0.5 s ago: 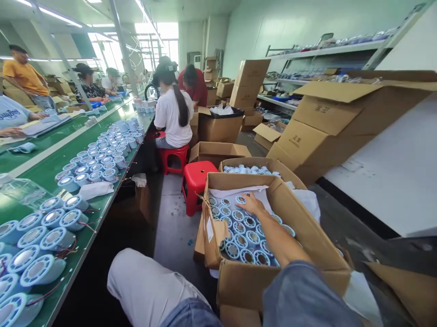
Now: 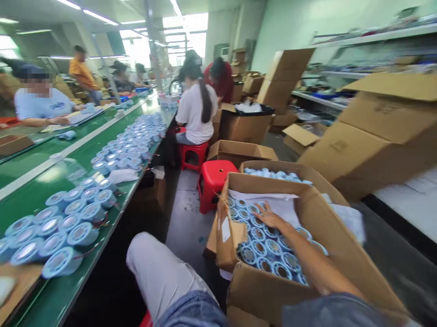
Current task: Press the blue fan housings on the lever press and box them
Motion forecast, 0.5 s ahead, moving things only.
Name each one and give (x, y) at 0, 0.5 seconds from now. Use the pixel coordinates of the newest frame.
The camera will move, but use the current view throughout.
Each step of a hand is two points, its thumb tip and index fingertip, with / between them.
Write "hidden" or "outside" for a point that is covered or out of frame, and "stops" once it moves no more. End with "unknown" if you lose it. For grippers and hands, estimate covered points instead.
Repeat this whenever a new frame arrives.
right hand: (249, 210)/(252, 204) outside

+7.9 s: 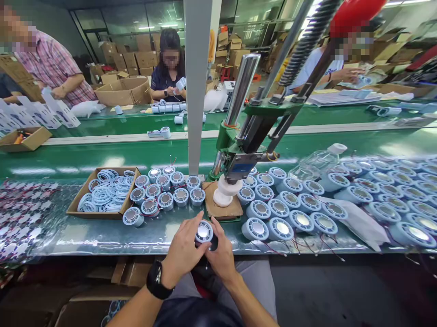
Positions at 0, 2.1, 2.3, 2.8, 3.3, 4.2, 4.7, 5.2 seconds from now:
press lever with red knob: (355, 15) (345, 16) (390, 2) outside outside (359, 1) stops
blue fan housing: (203, 233) (224, 192) (224, 192) (225, 191) (174, 229) (107, 227) stops
blue fan housing: (197, 196) (197, 196) (197, 196) (197, 196) (197, 196) (192, 224) (198, 231) (209, 234)
left hand: (204, 241)/(205, 213) (234, 198)/(227, 182) (233, 201)/(225, 180) (232, 197)/(217, 172) (179, 237)/(172, 216) (107, 231)/(97, 221) (113, 189)/(110, 190) (97, 180)/(102, 176)
right hand: (204, 239)/(211, 218) outside/(329, 9) outside/(374, 20) outside/(395, 112) (231, 197)/(224, 185) (192, 230)/(188, 219) (198, 236)/(193, 224) (205, 240)/(201, 227)

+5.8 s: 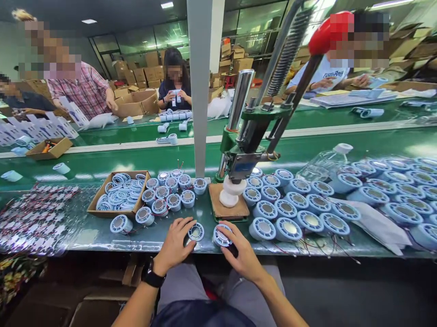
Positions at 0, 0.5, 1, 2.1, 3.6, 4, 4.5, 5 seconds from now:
press lever with red knob: (331, 33) (331, 33) (331, 33) (317, 260) (329, 33) stops
blue fan housing: (223, 235) (214, 234) (211, 231) (231, 194) (172, 216) stops
blue fan housing: (199, 185) (199, 185) (199, 185) (199, 185) (205, 185) (227, 228) (223, 238) (219, 233)
blue plastic ring: (196, 233) (206, 231) (211, 229) hidden (172, 215) stops
blue plastic ring: hidden hidden hidden hidden hidden (205, 235) (208, 228) (218, 232)
left hand: (191, 237)/(198, 221) (206, 238)/(204, 211) (213, 239)/(208, 216) (238, 204)/(217, 177) unknown
right hand: (223, 245)/(216, 229) (215, 240)/(219, 216) (218, 242)/(210, 219) (373, 242)/(323, 225) (201, 191)/(197, 183) (226, 237)/(219, 229) (220, 243)/(220, 225) (220, 242)/(225, 216)

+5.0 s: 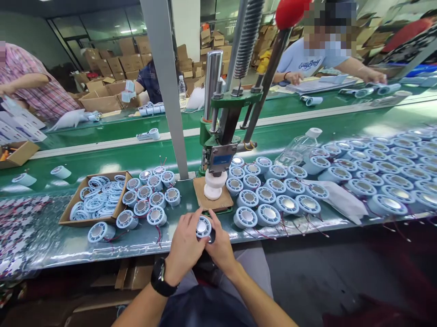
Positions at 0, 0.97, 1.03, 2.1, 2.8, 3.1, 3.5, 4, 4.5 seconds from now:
press lever with red knob: (292, 9) (292, 9) (281, 11) (325, 18) (287, 7) stops
blue fan housing: (203, 228) (198, 211) (197, 197) hidden (189, 197) (186, 181) stops
blue fan housing: (172, 196) (172, 196) (172, 196) (172, 196) (180, 207) (184, 212) (189, 228) (214, 232) (219, 229)
blue plastic ring: (203, 226) (198, 209) (197, 196) hidden (189, 196) (186, 179) stops
blue plastic ring: hidden hidden hidden hidden hidden hidden hidden (121, 177) (190, 225)
left hand: (199, 235)/(203, 209) (204, 217)/(197, 200) (206, 206)/(199, 189) unknown

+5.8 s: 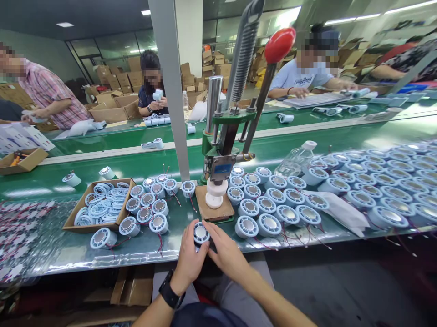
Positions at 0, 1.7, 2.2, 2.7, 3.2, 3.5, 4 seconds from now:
press lever with red knob: (280, 45) (280, 53) (274, 55) stops
blue fan housing: (158, 223) (158, 223) (158, 223) (158, 223) (177, 226) (178, 214) (170, 207)
blue fan housing: (201, 234) (216, 197) (181, 204) (180, 199) stops
blue plastic ring: (158, 223) (158, 223) (158, 223) (158, 223) (177, 226) (178, 213) (170, 206)
blue plastic ring: (201, 233) (216, 195) (181, 202) (180, 198) stops
blue plastic ring: hidden hidden hidden hidden (117, 203) (164, 241) (166, 242)
left hand: (203, 242)/(198, 222) (223, 209)/(214, 192) (195, 220)/(175, 201) (110, 190)/(106, 192) (120, 202)/(124, 199) (158, 251)/(168, 246) (165, 251)/(170, 248)
right hand: (210, 241)/(201, 220) (286, 21)/(263, 57) unknown

